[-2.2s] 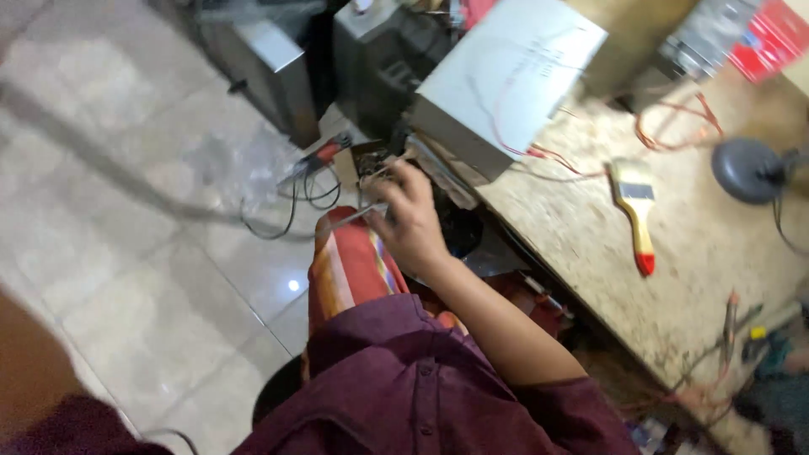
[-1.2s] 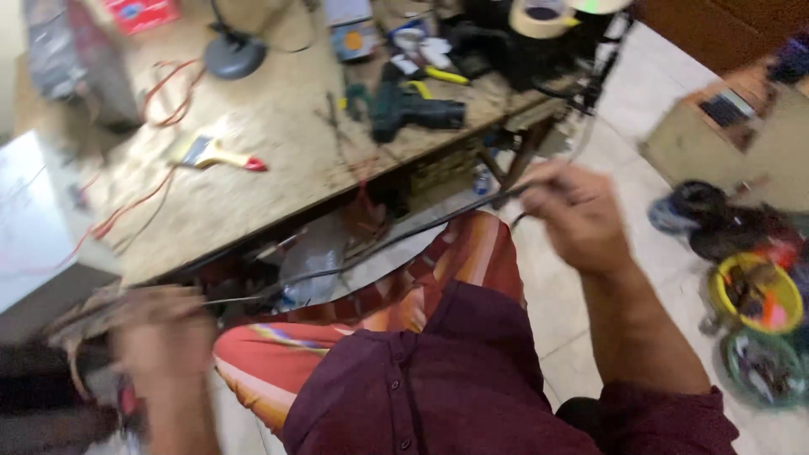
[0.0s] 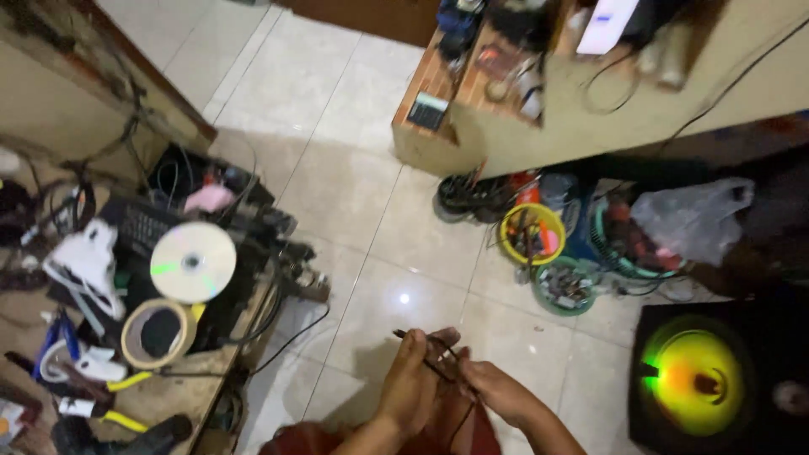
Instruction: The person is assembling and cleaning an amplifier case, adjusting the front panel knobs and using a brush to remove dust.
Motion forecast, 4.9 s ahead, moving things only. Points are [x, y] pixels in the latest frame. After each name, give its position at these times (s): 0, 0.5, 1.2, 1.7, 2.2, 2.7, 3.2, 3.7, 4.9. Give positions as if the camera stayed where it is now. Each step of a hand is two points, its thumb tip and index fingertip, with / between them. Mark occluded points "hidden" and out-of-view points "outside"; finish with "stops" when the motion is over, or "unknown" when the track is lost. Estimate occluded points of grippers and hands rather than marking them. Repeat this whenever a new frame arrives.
short black cable: [445, 360] [513, 239] outside outside outside outside outside outside hidden
left hand: [415, 330]/[442, 332] [487, 161]/[496, 194] outside outside outside outside outside outside outside/[76, 18]
right hand: [461, 354]/[461, 392] [501, 262]/[497, 244] outside outside outside outside outside outside outside

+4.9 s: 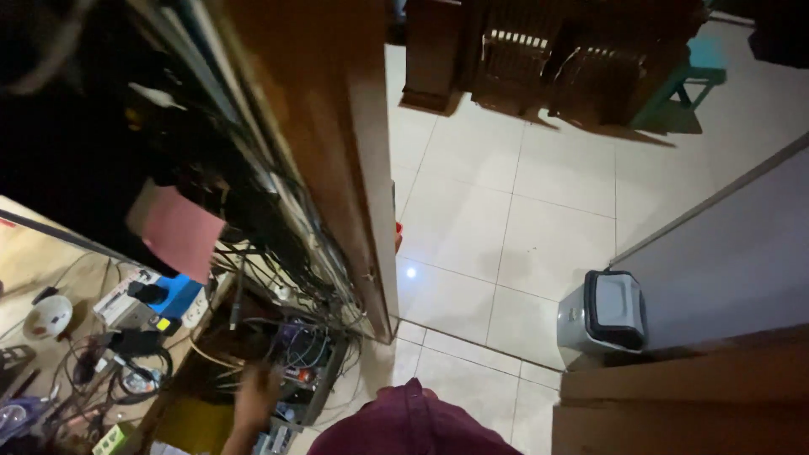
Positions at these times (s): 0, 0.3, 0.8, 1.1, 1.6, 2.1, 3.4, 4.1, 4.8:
left hand: [276, 381]/[270, 374] outside outside outside outside outside outside outside outside
right hand: [506, 388]/[506, 376] [513, 410]/[510, 409] [464, 339]/[462, 339] unknown

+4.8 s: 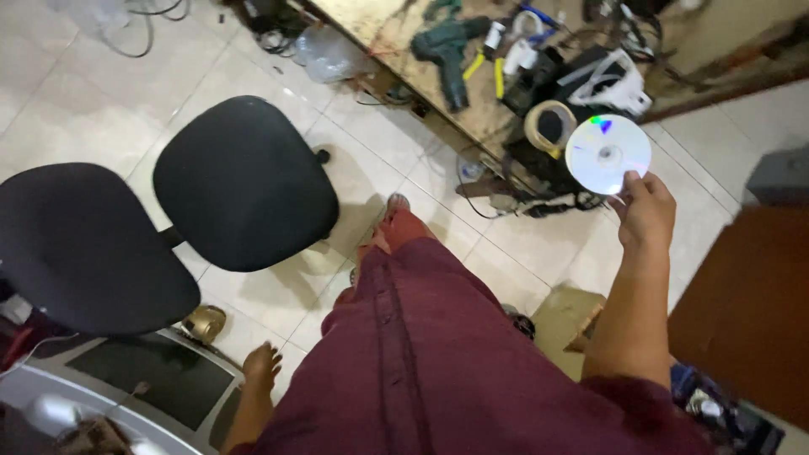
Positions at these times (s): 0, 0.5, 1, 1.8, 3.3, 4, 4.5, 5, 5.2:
silver disc with blue text: [608, 154] [372, 46] outside outside outside outside outside outside outside
left hand: [270, 342]/[268, 346] [331, 42]/[333, 48] outside outside outside outside outside outside outside
right hand: [632, 174]/[629, 174] [403, 38]/[402, 38] outside outside outside outside outside outside outside

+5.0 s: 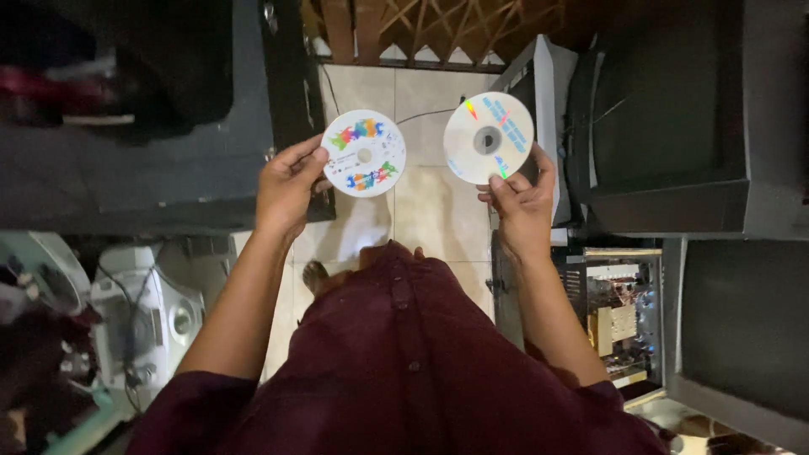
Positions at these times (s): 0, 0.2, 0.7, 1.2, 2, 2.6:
silver disc with blue text: [488, 139] [464, 141] [433, 148] [418, 153] [403, 158] [398, 156]
white disc with colorful print: [363, 154] [352, 141] [340, 138] [343, 143] stops
left hand: [323, 149]/[321, 139] [312, 134]/[309, 122] [300, 128]/[299, 116] [303, 131]/[303, 121] [301, 135]/[304, 125] [302, 139]/[306, 127]
right hand: [495, 177]/[534, 148] [480, 174]/[515, 141] [453, 178]/[483, 145] [444, 183]/[467, 148] [431, 184]/[450, 149] [425, 181]/[443, 147]

